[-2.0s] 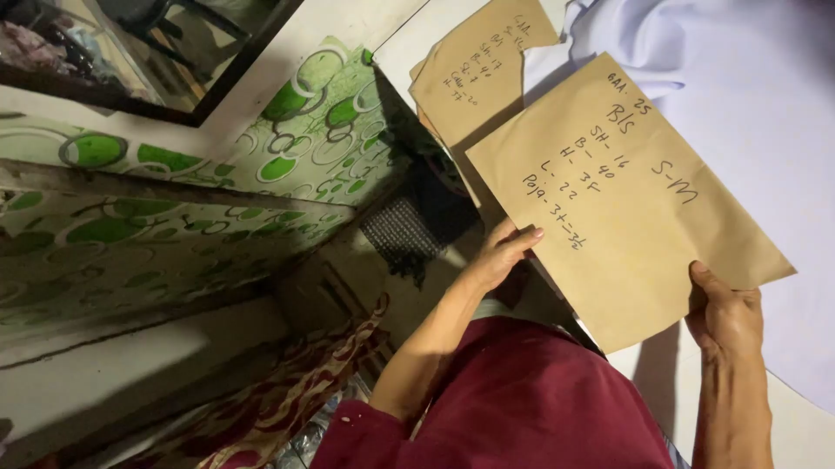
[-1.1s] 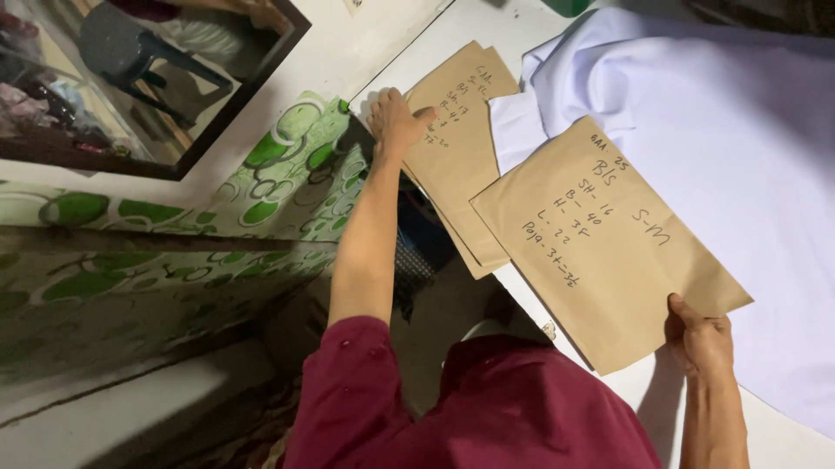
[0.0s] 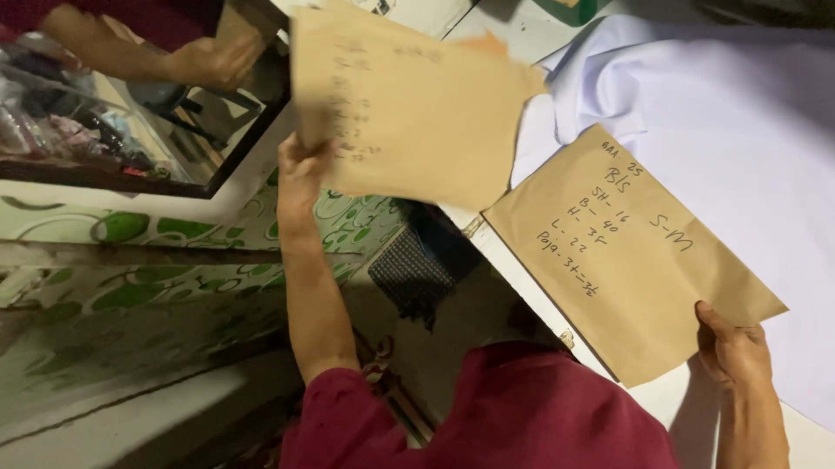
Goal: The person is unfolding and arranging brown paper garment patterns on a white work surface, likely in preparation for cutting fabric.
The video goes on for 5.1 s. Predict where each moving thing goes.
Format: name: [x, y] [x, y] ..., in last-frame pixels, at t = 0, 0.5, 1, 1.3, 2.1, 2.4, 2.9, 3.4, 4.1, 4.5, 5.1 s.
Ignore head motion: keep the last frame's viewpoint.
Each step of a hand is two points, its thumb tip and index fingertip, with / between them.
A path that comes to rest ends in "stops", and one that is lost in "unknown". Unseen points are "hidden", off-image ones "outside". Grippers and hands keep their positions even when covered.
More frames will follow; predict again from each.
brown envelope marked S-M: [626, 254] [642, 259] [675, 229] [658, 220] [655, 246] [652, 243] [664, 265] [657, 230] [612, 286] [650, 308] [656, 298]
stack of brown envelopes: [407, 111] [450, 125] [489, 117] stops
left hand: [337, 144]/[335, 127] [414, 181]/[406, 180] [487, 218]/[479, 217] [589, 248]/[588, 229] [577, 258]/[588, 264] [577, 258]/[597, 254] [598, 291]/[600, 290] [606, 255]/[608, 253] [579, 229]/[613, 229] [541, 260]/[585, 264] [532, 264]/[574, 264]
right hand: [702, 305]/[709, 301] [721, 315]/[746, 286] [764, 315]/[787, 296] [771, 363]/[755, 333] [734, 247]/[719, 243] [732, 259]/[742, 241] [752, 254]/[743, 247] [770, 315]/[758, 289] [652, 290]/[685, 247] [684, 313]/[712, 269] [702, 294]/[725, 271]

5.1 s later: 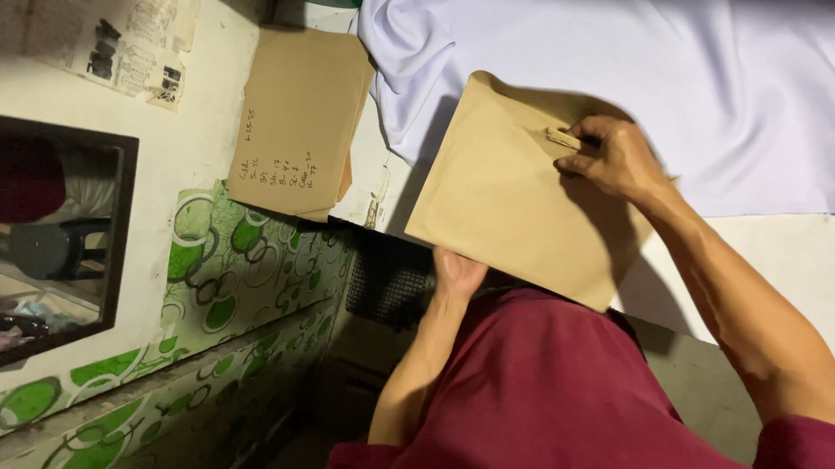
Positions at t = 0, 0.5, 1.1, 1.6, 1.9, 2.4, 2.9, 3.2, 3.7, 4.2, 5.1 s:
brown envelope marked S-M: [532, 193] [533, 195] [527, 163] [540, 154] [542, 162] [538, 162] [474, 178] [456, 184] [383, 120] [398, 119] [398, 119]
large brown paper pattern: [564, 137] [584, 159] [569, 164] [599, 148] [602, 162] [607, 185] [604, 159] [629, 158] [659, 125] [553, 181] [435, 169]
left hand: [421, 224]/[460, 204] [431, 192]/[461, 181] [409, 135]/[445, 125] [453, 176]/[463, 166] [460, 175]/[464, 162] [452, 172]/[460, 165] [425, 185]/[417, 176] [396, 186]/[382, 166] [329, 140]/[310, 112] [389, 129]/[456, 151] [407, 202]/[398, 194]
right hand: [563, 169]/[569, 141] [562, 215]/[558, 186] [538, 206]/[548, 198] [572, 185]/[561, 162] [552, 188]/[550, 165] [560, 175]/[572, 157] [611, 174]/[649, 165] [636, 178]/[669, 171] [650, 158]/[676, 145] [569, 175]/[566, 171] [487, 177]/[488, 162]

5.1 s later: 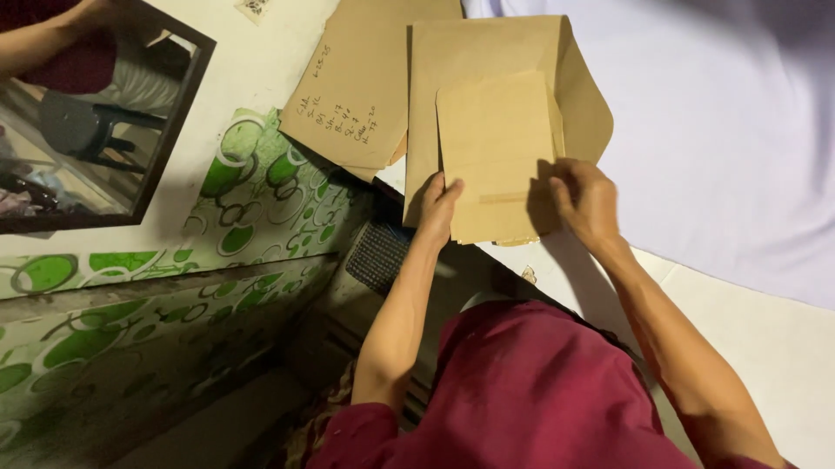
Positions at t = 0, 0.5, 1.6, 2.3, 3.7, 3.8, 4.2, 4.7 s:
large brown paper pattern: [500, 156] [497, 156] [474, 150] [608, 149] [831, 153] outside [789, 249] [750, 229]
left hand: [459, 181]/[451, 170] [445, 173]/[442, 173] [426, 161]/[423, 160] [470, 156]/[467, 153] [516, 178]/[588, 147] [527, 198]/[582, 162] [599, 166]/[604, 151] [644, 82]/[638, 55]
right hand: [552, 180]/[557, 165] [530, 166]/[555, 148] [438, 228]/[438, 214] [701, 188]/[700, 185] outside outside outside outside

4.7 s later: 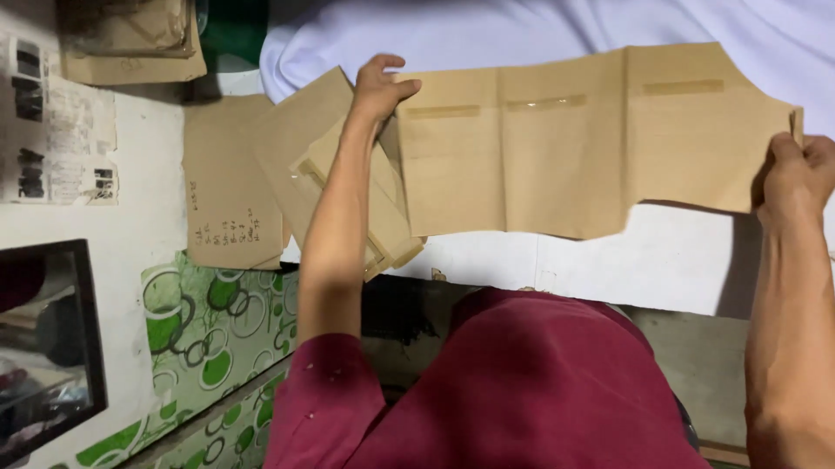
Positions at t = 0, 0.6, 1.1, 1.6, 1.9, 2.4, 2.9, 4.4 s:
large brown paper pattern: [581, 143] [587, 147] [575, 128] [566, 120] [561, 120] [559, 121] [558, 124] [574, 118]
left hand: [420, 83]/[405, 65] [418, 141]/[415, 136] [383, 120]/[386, 132] [374, 119]/[378, 134] [370, 121]/[376, 131] [369, 124]/[372, 140] [366, 127]/[371, 133] [622, 137]/[612, 86]
right hand: [782, 138]/[791, 147] [810, 129]/[804, 137] [802, 114]/[795, 126] [784, 106]/[782, 136] [777, 104]/[778, 105] [794, 99]/[779, 115] [785, 106]/[781, 109] [805, 81]/[800, 93]

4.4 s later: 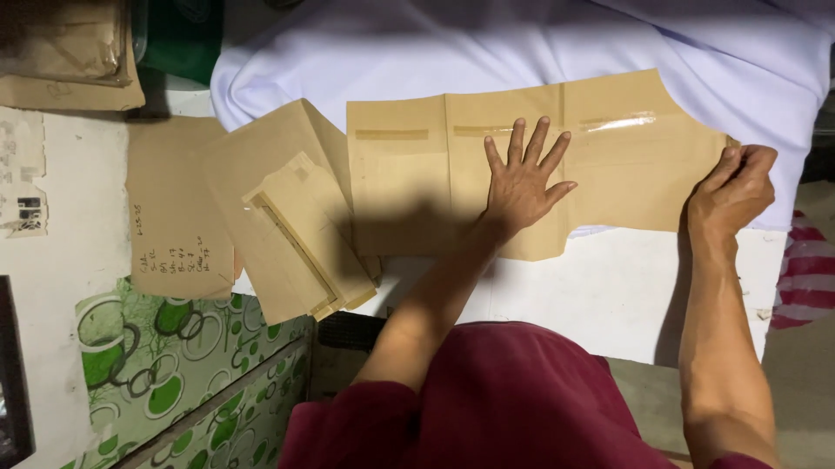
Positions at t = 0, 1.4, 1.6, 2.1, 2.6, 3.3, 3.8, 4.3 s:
brown envelope marked S-M: [284, 202] [284, 202] [284, 202] [304, 189] [299, 195] [148, 206] stops
large brown paper pattern: [528, 167] [489, 180] stops
folded taped brown pattern pieces: [311, 234] [311, 234] [311, 234] [326, 221] [322, 229] [173, 241] stops
left hand: [576, 185]/[568, 134] [437, 148]/[408, 120] [373, 190]/[348, 171] [308, 247]/[232, 267] [283, 251]/[270, 251] [287, 198]/[238, 187] [216, 200]/[204, 196] [410, 200]/[388, 160]
right hand: [745, 152]/[739, 162] [533, 180]/[551, 133] [533, 182]/[551, 135] [517, 187]/[531, 148] [515, 187]/[533, 139] [520, 184]/[537, 139] [489, 189]/[510, 148] [535, 192]/[585, 153]

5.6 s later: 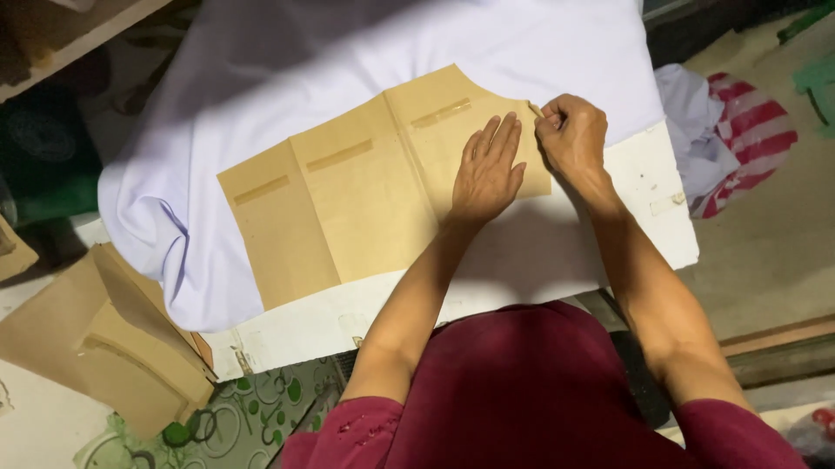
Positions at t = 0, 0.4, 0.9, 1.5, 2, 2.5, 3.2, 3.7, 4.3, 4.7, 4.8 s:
left hand: [524, 166]/[520, 125] [524, 164]/[518, 123] [523, 164]/[526, 120] [533, 151]/[540, 119] [533, 156]/[536, 114] [529, 166]/[537, 119] [434, 175]/[412, 138] [321, 211]/[289, 190] [392, 264]/[415, 236] [397, 249]/[409, 255] [400, 244]/[411, 255]
right hand: [544, 120]/[543, 121] [537, 119]/[531, 122] [538, 106]/[538, 102] [537, 106]/[545, 102] [538, 106]/[545, 90] [525, 156]/[529, 121] [477, 161]/[491, 110] stops

